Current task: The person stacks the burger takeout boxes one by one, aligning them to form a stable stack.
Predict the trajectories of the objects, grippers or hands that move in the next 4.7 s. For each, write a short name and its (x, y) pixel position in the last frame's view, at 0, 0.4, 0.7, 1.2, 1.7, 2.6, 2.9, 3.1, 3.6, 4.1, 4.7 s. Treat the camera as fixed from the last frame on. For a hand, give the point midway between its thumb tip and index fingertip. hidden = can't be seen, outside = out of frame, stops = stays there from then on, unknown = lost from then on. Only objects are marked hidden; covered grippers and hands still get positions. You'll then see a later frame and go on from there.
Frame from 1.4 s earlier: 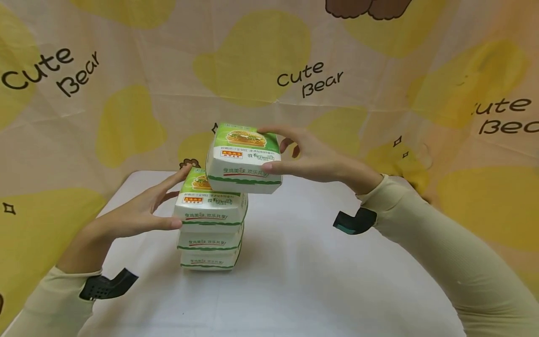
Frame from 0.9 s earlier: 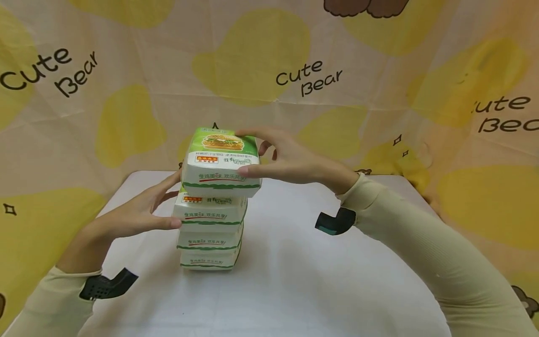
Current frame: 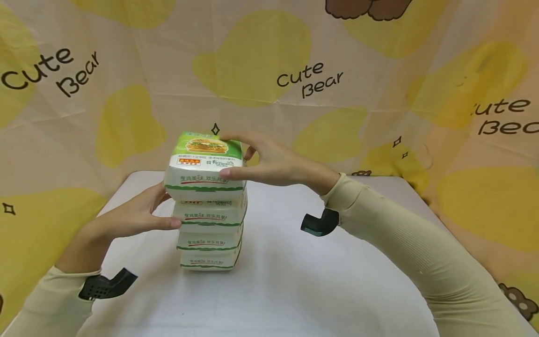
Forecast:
green and white burger box: (205, 167) (206, 167) (206, 169) (205, 170) (207, 170) (217, 171) (218, 172) (221, 172) (218, 171) (215, 170) (211, 169)

